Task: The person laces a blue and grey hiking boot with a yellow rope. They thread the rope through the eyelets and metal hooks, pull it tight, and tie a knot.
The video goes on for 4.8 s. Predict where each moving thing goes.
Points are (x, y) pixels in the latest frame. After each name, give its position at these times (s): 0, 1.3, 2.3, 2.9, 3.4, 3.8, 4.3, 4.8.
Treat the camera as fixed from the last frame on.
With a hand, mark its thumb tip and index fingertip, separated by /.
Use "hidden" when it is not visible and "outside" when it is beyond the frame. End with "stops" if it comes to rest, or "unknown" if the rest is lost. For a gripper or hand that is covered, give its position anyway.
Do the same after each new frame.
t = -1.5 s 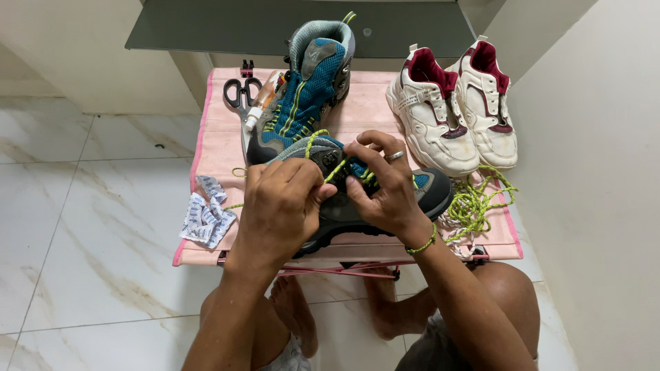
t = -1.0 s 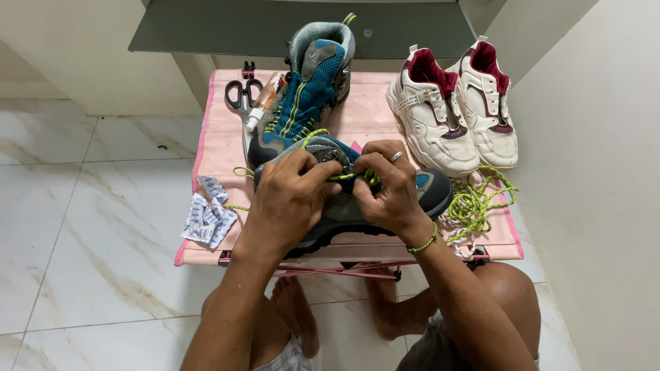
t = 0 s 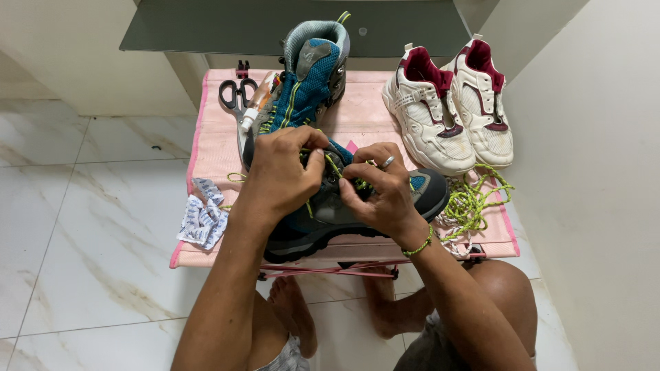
yellow rope lace: (338, 172) (339, 178) (344, 182) (352, 179) (343, 181) (344, 185) (344, 182) (344, 175)
left hand: (325, 146)/(329, 147) (325, 153)/(336, 148) (331, 171)/(337, 167) (339, 175)/(335, 170) (332, 163)/(325, 160) (327, 156)/(324, 162) (322, 151)/(321, 154) (330, 157)/(326, 150)
right hand: (340, 177)/(343, 178) (339, 182)/(346, 183) (349, 183)/(349, 168) (342, 178)/(343, 166) (342, 187)/(346, 172) (345, 190)/(347, 178) (347, 188)/(348, 176) (335, 179)/(337, 159)

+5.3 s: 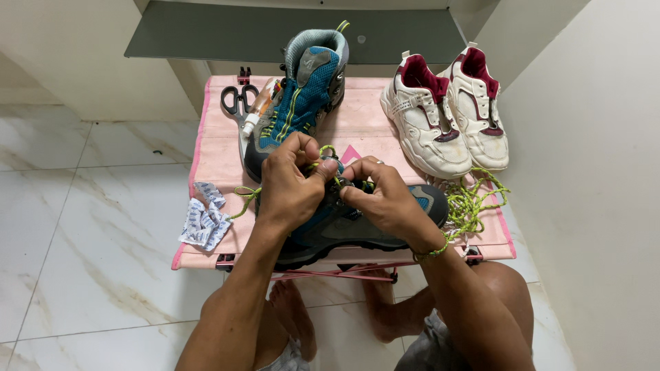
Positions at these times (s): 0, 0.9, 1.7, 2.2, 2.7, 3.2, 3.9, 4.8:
blue and grey hiking boot: (346, 220) (344, 216) (344, 216) (351, 209) (378, 217) (375, 210) (363, 211) (347, 208)
yellow rope lace: (342, 181) (341, 182) (349, 183) (380, 216) (403, 229) (376, 230) (365, 224) (344, 216)
left hand: (332, 161)/(318, 159) (329, 145)/(315, 151) (341, 165)/(335, 157) (368, 193)/(334, 183) (412, 200)/(383, 183) (364, 172)/(342, 134) (367, 157)/(345, 137) (352, 156)/(348, 135)
right hand: (341, 191)/(340, 181) (358, 176)/(344, 171) (349, 182)/(353, 184) (375, 184)/(379, 163) (395, 175)/(386, 161) (406, 186)/(409, 177) (373, 154)/(382, 134) (366, 169)/(369, 142)

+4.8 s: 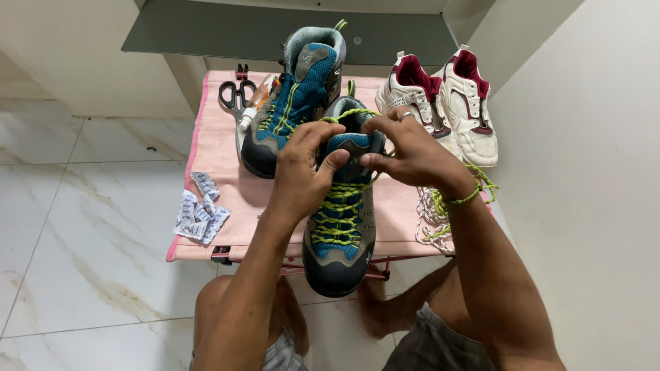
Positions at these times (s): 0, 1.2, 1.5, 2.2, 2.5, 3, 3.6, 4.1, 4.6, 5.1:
blue and grey hiking boot: (342, 198) (356, 196) stops
yellow rope lace: (339, 206) (356, 202) (354, 204) (358, 206) (353, 204) (353, 196) (354, 193) (351, 193) (355, 196) (359, 198)
left hand: (348, 146)/(344, 126) (344, 146)/(312, 121) (332, 146)/(319, 124) (374, 142)/(352, 123) (354, 139)/(333, 128) (349, 204)/(314, 131) (344, 201)/(317, 139) (337, 182)/(316, 143) (336, 182)/(313, 141) (342, 156)/(322, 124)
right hand: (362, 160)/(364, 135) (374, 150)/(388, 129) (358, 148)/(371, 128) (370, 152)/(385, 119) (372, 149)/(386, 128) (359, 195)/(392, 138) (349, 194)/(395, 139) (327, 185)/(395, 129) (373, 176)/(400, 144) (369, 145)/(369, 126)

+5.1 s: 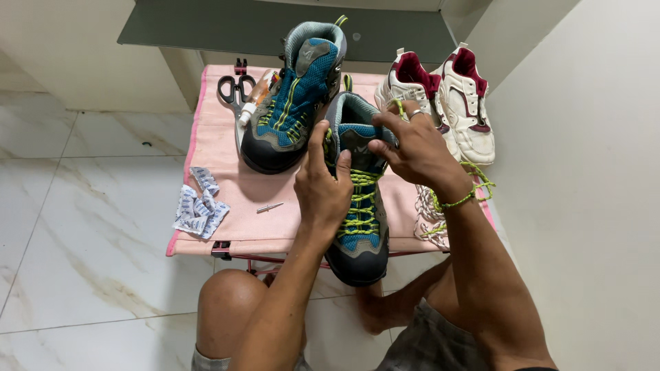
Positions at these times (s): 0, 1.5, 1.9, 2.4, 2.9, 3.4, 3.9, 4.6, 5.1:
yellow rope lace: (360, 194) (348, 190) (353, 186) (351, 187) (353, 183) (351, 186) (346, 192) (339, 174) (343, 185)
left hand: (344, 152)/(324, 120) (306, 132)/(306, 135) (331, 153)/(329, 129) (324, 173)/(325, 166) (324, 168)/(322, 160) (318, 154)/(320, 161) (335, 167)/(323, 155) (324, 167)/(327, 156) (333, 168)/(331, 162)
right hand: (370, 142)/(370, 123) (402, 79)/(430, 71) (430, 72)/(454, 75) (370, 178)/(371, 169) (376, 156)/(382, 158) (365, 169)/(373, 155) (340, 164)/(346, 159) (326, 180)/(334, 154) (347, 168)/(347, 175)

